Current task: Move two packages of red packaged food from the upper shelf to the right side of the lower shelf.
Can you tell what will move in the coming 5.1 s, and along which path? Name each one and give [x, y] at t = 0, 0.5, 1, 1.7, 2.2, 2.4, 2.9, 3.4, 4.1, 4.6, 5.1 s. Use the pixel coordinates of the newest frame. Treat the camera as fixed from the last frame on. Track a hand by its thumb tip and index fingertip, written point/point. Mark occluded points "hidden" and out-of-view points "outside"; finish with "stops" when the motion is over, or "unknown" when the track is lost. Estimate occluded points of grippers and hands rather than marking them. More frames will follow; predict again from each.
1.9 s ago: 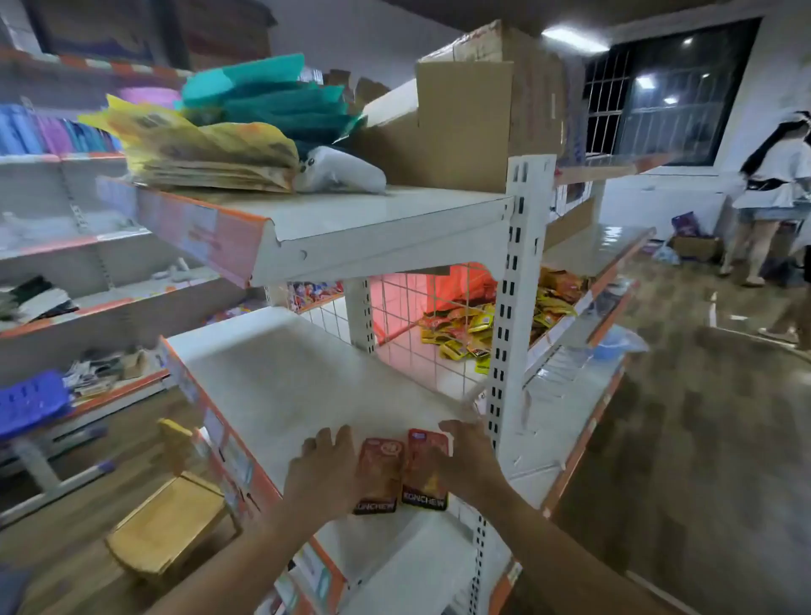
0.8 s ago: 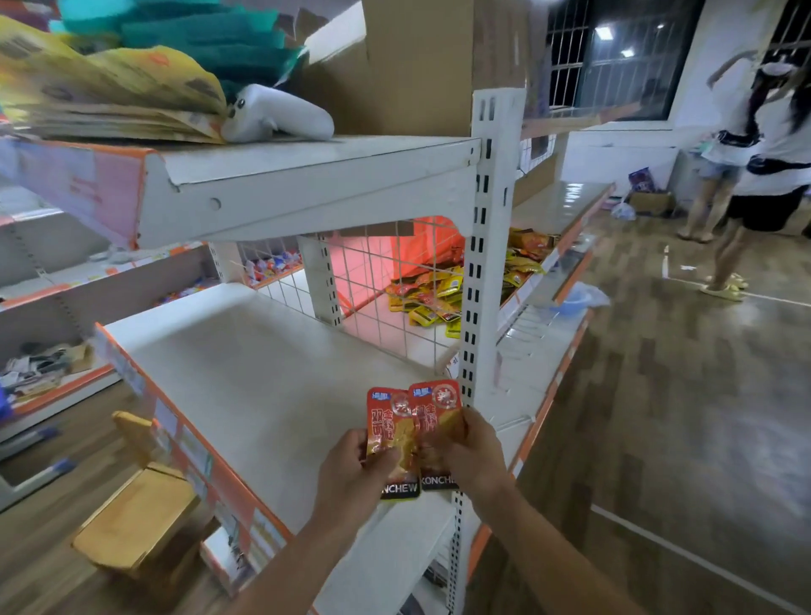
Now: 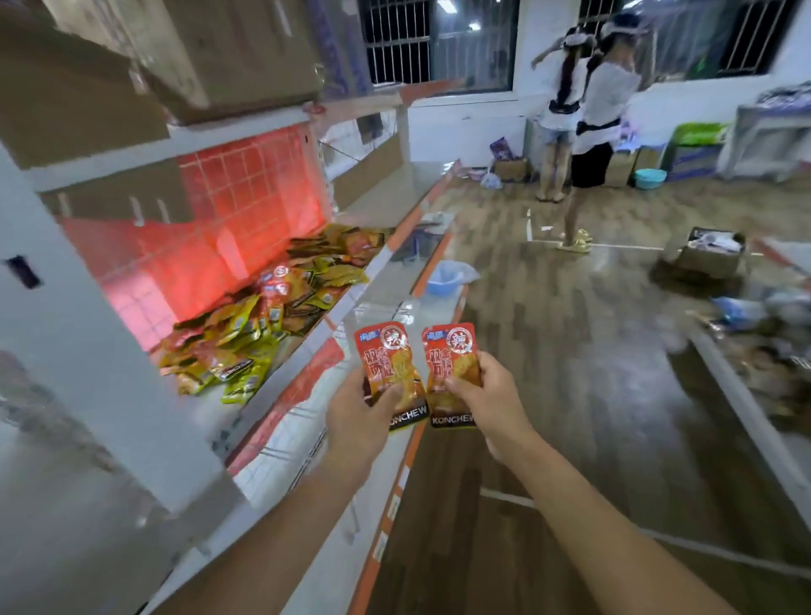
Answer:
red snack packet: [392, 372] [451, 285] [455, 221] [464, 176] [452, 159] [448, 158] [436, 156] [423, 157] stops
red snack packet: [452, 373] [488, 289] [481, 225] [480, 182] [465, 162] [460, 160] [443, 157] [421, 163] [412, 166] stops
left hand: [403, 380]/[393, 365] [454, 288]/[449, 282] [459, 222]/[454, 218] [464, 182]/[464, 177] [455, 163]/[451, 163] [449, 164]/[448, 161] [436, 159]/[431, 159] [423, 162]/[421, 159] [425, 161]/[416, 161] stops
right hand: [443, 374]/[448, 355] [485, 283]/[488, 275] [478, 222]/[478, 216] [482, 182]/[476, 179] [467, 164]/[465, 158] [463, 163]/[461, 157] [446, 154]/[443, 153] [426, 159]/[421, 159] [415, 162]/[414, 163] stops

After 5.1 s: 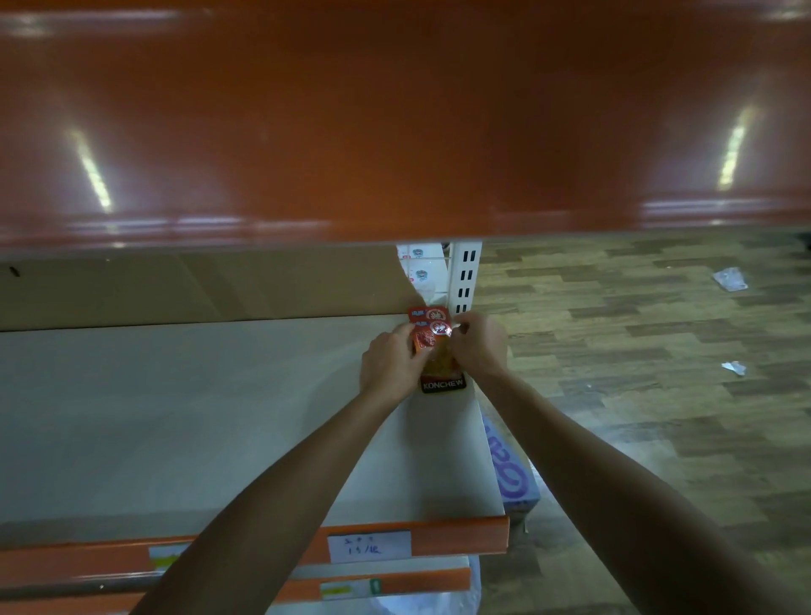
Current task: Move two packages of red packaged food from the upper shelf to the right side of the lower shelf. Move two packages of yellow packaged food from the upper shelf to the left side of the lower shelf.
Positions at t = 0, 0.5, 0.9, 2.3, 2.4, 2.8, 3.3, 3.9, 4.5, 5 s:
red snack packet: [438, 356] [434, 339] stops
yellow snack packet: hidden hidden hidden outside outside outside outside outside [8, 355] outside
left hand: [431, 344]/[413, 322] [276, 366]/[261, 339] outside outside outside outside outside outside outside outside
right hand: [459, 333]/[448, 329] [290, 361]/[286, 344] [2, 452]/[17, 422] outside outside outside outside outside/[21, 338] outside/[25, 338] outside/[8, 342]

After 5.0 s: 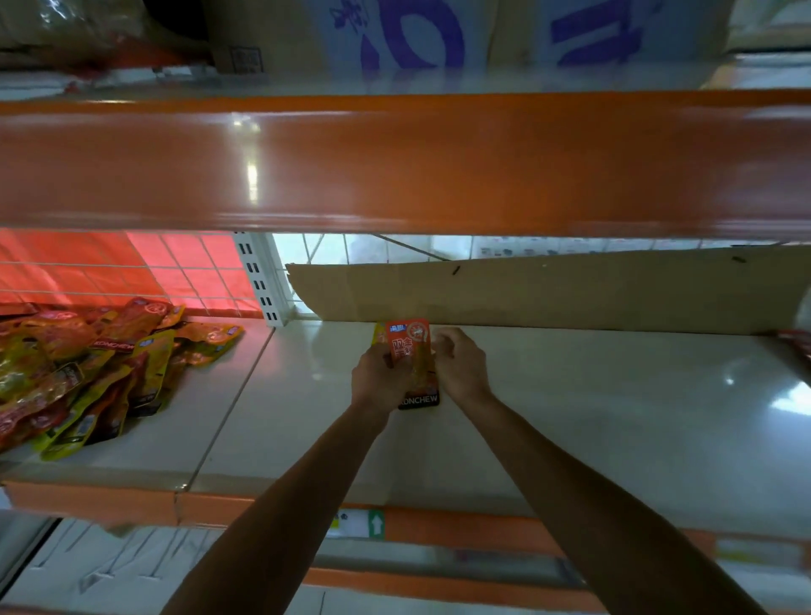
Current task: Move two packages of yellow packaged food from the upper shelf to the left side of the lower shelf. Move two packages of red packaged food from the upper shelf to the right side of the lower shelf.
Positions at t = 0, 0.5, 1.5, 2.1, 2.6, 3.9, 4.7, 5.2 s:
red snack packet: [413, 363] [511, 378] outside outside outside hidden hidden hidden
yellow snack packet: hidden hidden hidden hidden hidden hidden [156, 364] [189, 350]
left hand: [404, 351]/[401, 348] [499, 365]/[504, 377] [810, 406]/[783, 371] [795, 412]/[772, 375] [790, 405]/[764, 369] [246, 437]/[218, 402] [89, 401]/[92, 392] [93, 357]/[102, 359]
right hand: [442, 332]/[434, 333] [520, 353]/[527, 344] outside outside outside [272, 421]/[281, 398] [157, 362]/[180, 360] [197, 350]/[207, 344]

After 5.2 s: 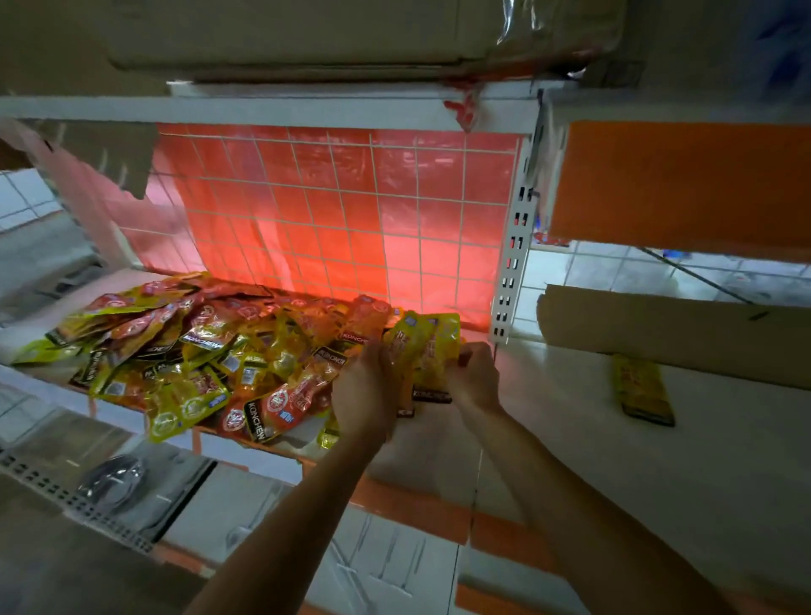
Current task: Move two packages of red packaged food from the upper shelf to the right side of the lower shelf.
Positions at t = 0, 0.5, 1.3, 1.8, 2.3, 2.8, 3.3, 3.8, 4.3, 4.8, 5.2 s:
yellow snack packet: [438, 358] [568, 391] [640, 394] [646, 383] [644, 372] [644, 372] [644, 372] hidden hidden hidden hidden
yellow snack packet: [403, 359] [516, 386] [618, 404] [649, 413] [666, 423] [671, 422] [663, 419] stops
red snack packet: hidden hidden hidden hidden hidden hidden [381, 386] [381, 375] [412, 369] [492, 352] [591, 380]
yellow snack packet: hidden hidden hidden hidden hidden hidden hidden hidden [435, 340] [529, 361] [613, 383]
left hand: [382, 354]/[383, 357] [496, 364]/[490, 365] [597, 395]/[579, 383] [631, 403]/[606, 384] [637, 417]/[613, 409] [634, 396]/[603, 396] [481, 373]/[468, 355] [396, 381]/[367, 376] [424, 384]/[399, 356] [492, 365]/[479, 340] [577, 397]/[588, 368]
right hand: [448, 358]/[454, 354] [588, 381]/[604, 368] [645, 396]/[654, 382] [662, 396]/[655, 376] [683, 397]/[665, 386] [675, 382]/[671, 365] [507, 371]/[505, 354] [426, 348]/[434, 325] [456, 359]/[453, 342] [541, 352]/[538, 324] [626, 366]/[605, 372]

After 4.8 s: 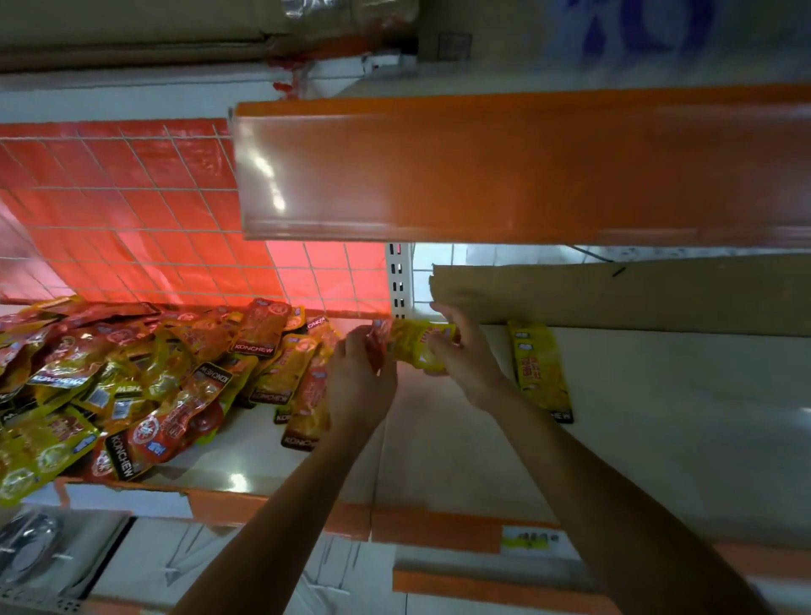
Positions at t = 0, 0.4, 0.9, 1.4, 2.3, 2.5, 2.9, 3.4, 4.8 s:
red snack packet: [379, 342] [473, 356] [499, 378] [511, 401] [532, 404] [566, 415] [657, 440] outside outside
yellow snack packet: [422, 345] [498, 354] [544, 378] [545, 404] [558, 401] [555, 400] stops
left hand: [384, 354]/[370, 331] [467, 373]/[475, 343] [508, 363]/[511, 358] [522, 374]/[507, 366] [510, 370]/[506, 363] [543, 384]/[550, 374] [628, 409]/[641, 419] outside/[810, 405] outside
right hand: [430, 334]/[425, 307] [506, 337]/[487, 345] [551, 347]/[556, 362] [551, 367]/[553, 368] [582, 366]/[573, 362] [592, 370]/[578, 367] [667, 401]/[658, 390] outside outside

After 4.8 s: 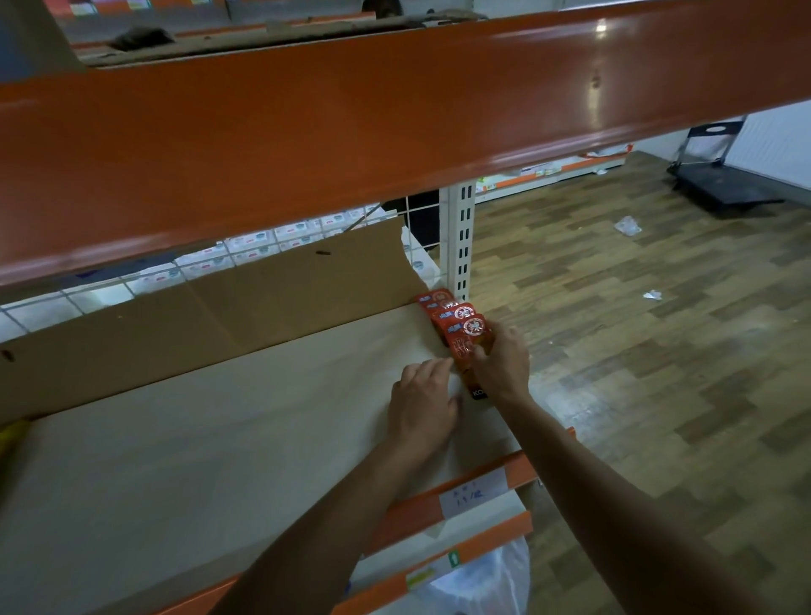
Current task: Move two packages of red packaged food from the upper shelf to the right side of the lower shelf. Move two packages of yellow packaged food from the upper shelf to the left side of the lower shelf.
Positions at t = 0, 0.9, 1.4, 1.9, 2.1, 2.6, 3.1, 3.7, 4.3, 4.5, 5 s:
left hand: [457, 386]/[448, 349] [391, 386]/[381, 353] [133, 497]/[121, 458] outside outside outside outside outside outside outside outside
right hand: [475, 345]/[483, 323] [399, 362]/[402, 335] [156, 483]/[159, 450] outside outside outside outside outside outside outside outside

